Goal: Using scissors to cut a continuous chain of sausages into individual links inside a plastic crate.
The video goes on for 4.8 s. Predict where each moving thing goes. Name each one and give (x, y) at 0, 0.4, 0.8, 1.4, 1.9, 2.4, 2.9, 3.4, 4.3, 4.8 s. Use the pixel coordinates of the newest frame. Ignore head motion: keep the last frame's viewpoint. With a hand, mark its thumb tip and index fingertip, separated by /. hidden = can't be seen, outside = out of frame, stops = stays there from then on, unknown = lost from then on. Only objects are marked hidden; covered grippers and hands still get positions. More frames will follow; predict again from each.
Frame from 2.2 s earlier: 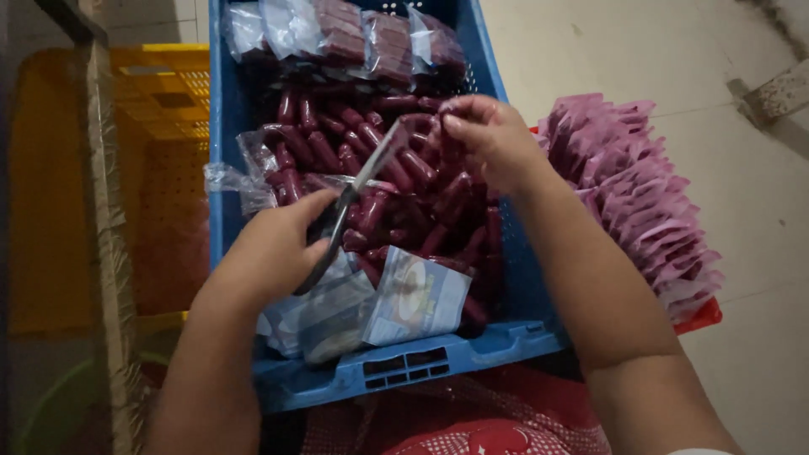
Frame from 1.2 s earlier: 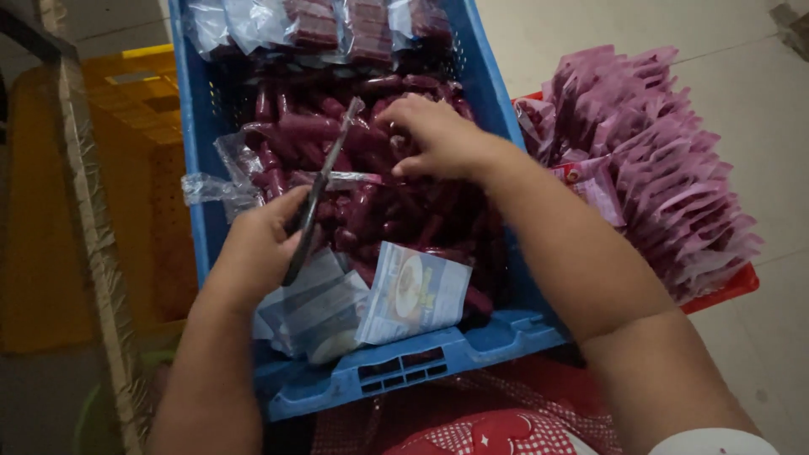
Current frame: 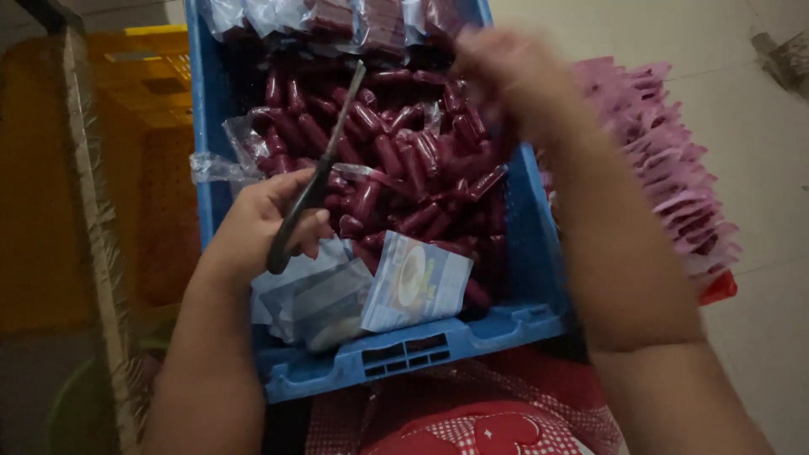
black-handled scissors: (324, 164) (355, 194) (357, 194) (338, 185) (358, 195) (363, 178) (349, 176) (366, 181) (340, 167) (367, 177)
chain of dark red sausages: (487, 114) (434, 125) (397, 153) (428, 120) (421, 123) (396, 136) (431, 108) (405, 123) stops
left hand: (327, 220)/(332, 174) (345, 245)/(353, 205) (356, 238)/(358, 188) (331, 235)/(341, 187) (362, 242)/(359, 191) (350, 232)/(351, 179) (329, 229)/(335, 180) (344, 217)/(347, 173) (350, 212)/(346, 180) (371, 222)/(364, 188)
right hand: (457, 44)/(460, 75) (423, 144)/(406, 114) (400, 176)/(375, 144) (428, 136)/(411, 122) (415, 143)/(405, 129) (400, 156)/(400, 143) (418, 106)/(410, 81) (394, 115)/(394, 91) (420, 142)/(409, 130) (412, 140)/(404, 118)

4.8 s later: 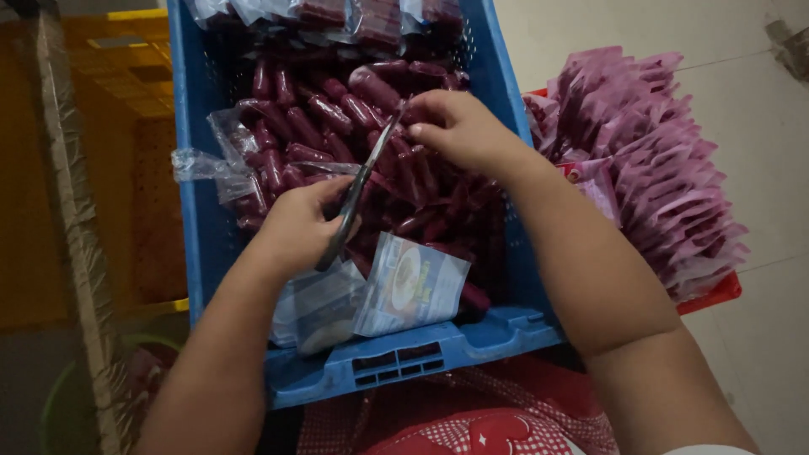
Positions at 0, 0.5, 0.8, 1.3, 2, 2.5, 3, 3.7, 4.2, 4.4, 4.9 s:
black-handled scissors: (363, 174) (357, 171) (361, 169) (360, 169) (361, 169) (353, 163) (313, 147) (349, 164) (347, 167) (352, 174) (374, 182)
chain of dark red sausages: (404, 111) (391, 124) (386, 123) (385, 127) (395, 35) (365, 82) (376, 95) (379, 118) (394, 112) (428, 99) (405, 105)
left hand: (367, 222)/(360, 185) (359, 218)/(353, 167) (356, 211)/(356, 169) (355, 215)/(353, 169) (347, 224)/(346, 164) (342, 217)/(341, 160) (326, 193)/(339, 174) (348, 208)/(348, 170) (354, 206)/(362, 175) (332, 229)/(345, 187) (354, 231)/(357, 177)
right hand: (410, 135)/(403, 111) (390, 144)/(380, 123) (392, 135)/(376, 116) (389, 145)/(368, 126) (391, 45)/(386, 10) (348, 84)/(337, 58) (399, 126)/(384, 104) (393, 140)/(375, 107) (401, 125)/(379, 101) (420, 90)/(413, 62) (396, 103)/(391, 72)

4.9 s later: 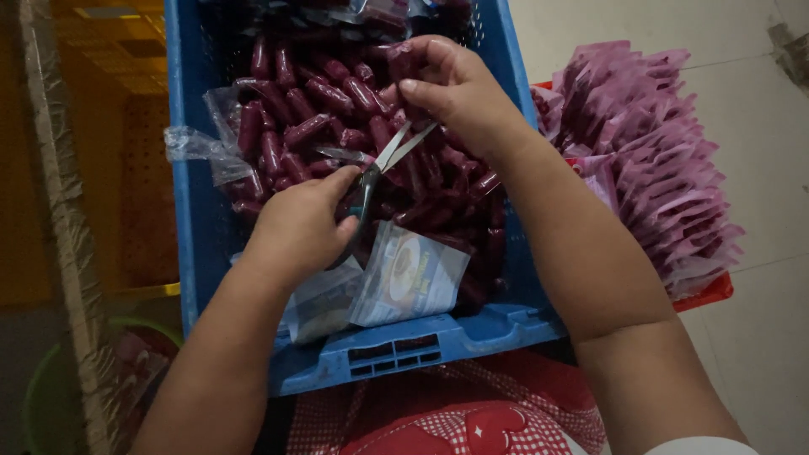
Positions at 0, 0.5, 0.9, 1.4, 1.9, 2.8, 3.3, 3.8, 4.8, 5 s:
black-handled scissors: (374, 171) (376, 168) (374, 172) (245, 109) (270, 122) (271, 125) (273, 130) (279, 133) (285, 129) (297, 129)
chain of dark red sausages: hidden hidden hidden hidden (364, 80) (469, 151) (528, 152) (590, 152) (407, 122) (398, 84)
left hand: (352, 220)/(357, 165) (357, 220)/(361, 160) (353, 208)/(359, 175) (253, 165)/(239, 115) (270, 173)/(256, 130) (272, 172)/(260, 133) (274, 178)/(260, 139) (278, 181)/(264, 141) (301, 168)/(292, 137) (311, 178)/(301, 138)
right hand: (401, 88)/(396, 55) (398, 97)/(385, 69) (408, 84)/(403, 61) (376, 81)/(375, 69) (348, 83)/(359, 90) (523, 172)/(519, 208) unknown

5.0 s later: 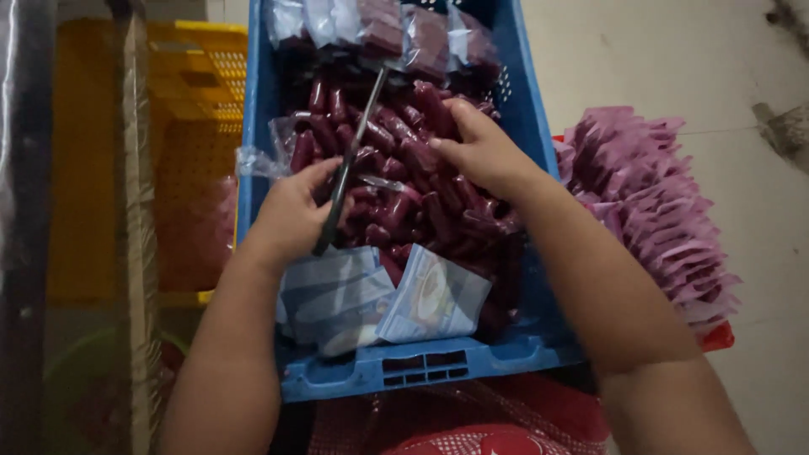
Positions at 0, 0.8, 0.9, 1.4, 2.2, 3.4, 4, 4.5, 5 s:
black-handled scissors: (350, 157) (374, 166) (373, 166) (354, 158) (386, 183) (392, 188) (360, 176) (368, 184) (371, 183)
chain of dark red sausages: (440, 126) (421, 140) (417, 139) (438, 138) (414, 143) (431, 134) (427, 126) (408, 141) (410, 142)
left hand: (357, 200)/(351, 165) (360, 216)/(364, 164) (357, 216)/(365, 165) (357, 207)/(352, 172) (372, 234)/(376, 183) (373, 229)/(380, 184) (362, 226)/(360, 193) (369, 230)/(363, 190) (362, 229)/(360, 185)
right hand: (428, 147)/(425, 117) (415, 156)/(403, 131) (413, 158)/(403, 132) (433, 157)/(422, 139) (423, 174)/(407, 147) (434, 125)/(432, 92) (429, 145)/(420, 129) (406, 164)/(401, 138) (410, 159)/(399, 146)

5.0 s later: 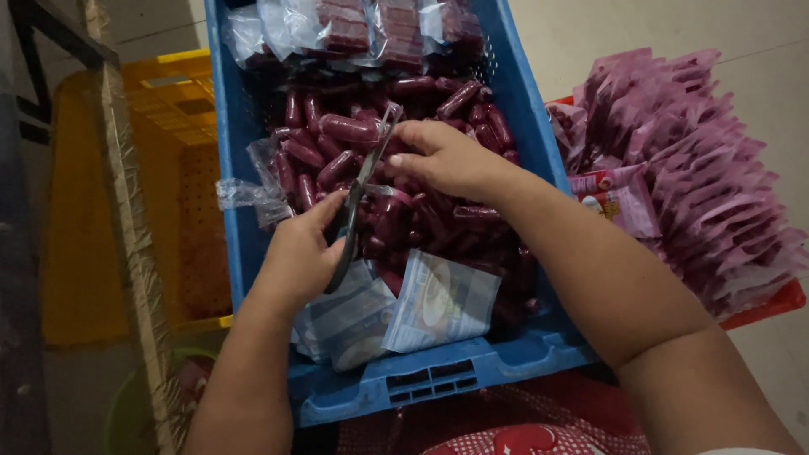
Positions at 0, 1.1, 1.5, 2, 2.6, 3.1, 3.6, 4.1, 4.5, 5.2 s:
black-handled scissors: (358, 188) (384, 202) (349, 182) (329, 172) (357, 207) (368, 194) (360, 214) (386, 211) (376, 220) (376, 219)
chain of dark red sausages: (386, 142) (411, 123) (399, 130) (401, 151) (401, 137) (395, 154) (432, 116) (417, 135) (414, 140) (403, 151)
left hand: (356, 237)/(348, 192) (364, 252)/(372, 201) (355, 230)/(349, 188) (350, 216)/(335, 180) (364, 251)/(357, 211) (368, 246)/(360, 198) (339, 262)/(351, 212) (365, 261)/(377, 212) (354, 266)/(371, 217) (350, 268)/(367, 217)
right hand: (387, 160)/(376, 147) (407, 116)/(392, 104) (426, 171)/(412, 141) (407, 169)/(390, 155) (404, 159)/(388, 136) (393, 175)/(383, 161) (419, 122)/(407, 92) (407, 138)/(404, 111) (405, 143)/(403, 114) (395, 157)/(389, 133)

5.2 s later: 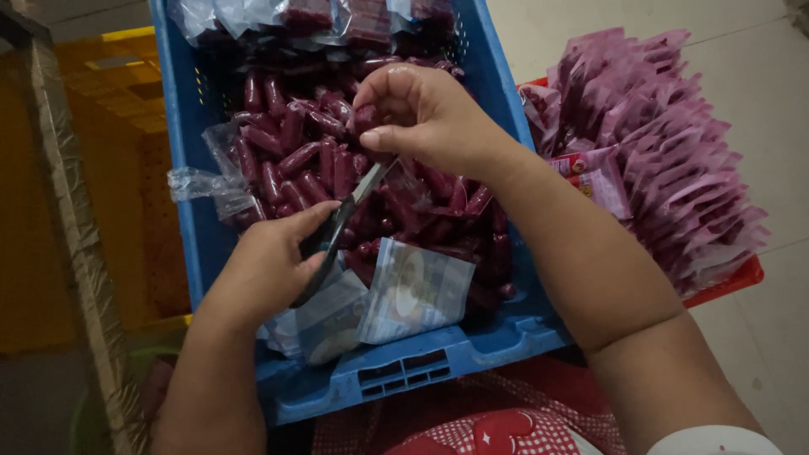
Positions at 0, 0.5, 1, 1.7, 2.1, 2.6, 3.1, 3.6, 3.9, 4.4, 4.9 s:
black-handled scissors: (348, 206) (272, 162) (294, 158) (331, 181) (337, 174) (334, 185) (347, 180) (287, 159) (289, 161) (268, 150) (269, 156)
chain of dark red sausages: (372, 133) (325, 121) (356, 119) (359, 118) (366, 121) (407, 93) (381, 111) (404, 113) hidden hidden hidden
chain of dark red sausages: hidden hidden hidden hidden hidden hidden hidden hidden hidden (331, 36) outside
left hand: (322, 258)/(338, 204) (298, 204)/(288, 165) (313, 209)/(298, 165) (341, 225)/(330, 174) (334, 226)/(332, 174) (320, 236)/(313, 176) (320, 224)/(322, 175) (288, 213)/(270, 164) (287, 213)/(270, 165) (271, 206)/(249, 155) (274, 202)/(255, 160)
right hand: (364, 139)/(356, 113) (363, 164)/(342, 141) (370, 132)/(351, 118) (367, 134)/(360, 131) (363, 132)/(357, 123) (395, 77)/(394, 45) (367, 101)/(370, 75) (402, 90)/(386, 84) (363, 145)/(348, 127) outside/(324, 16) outside

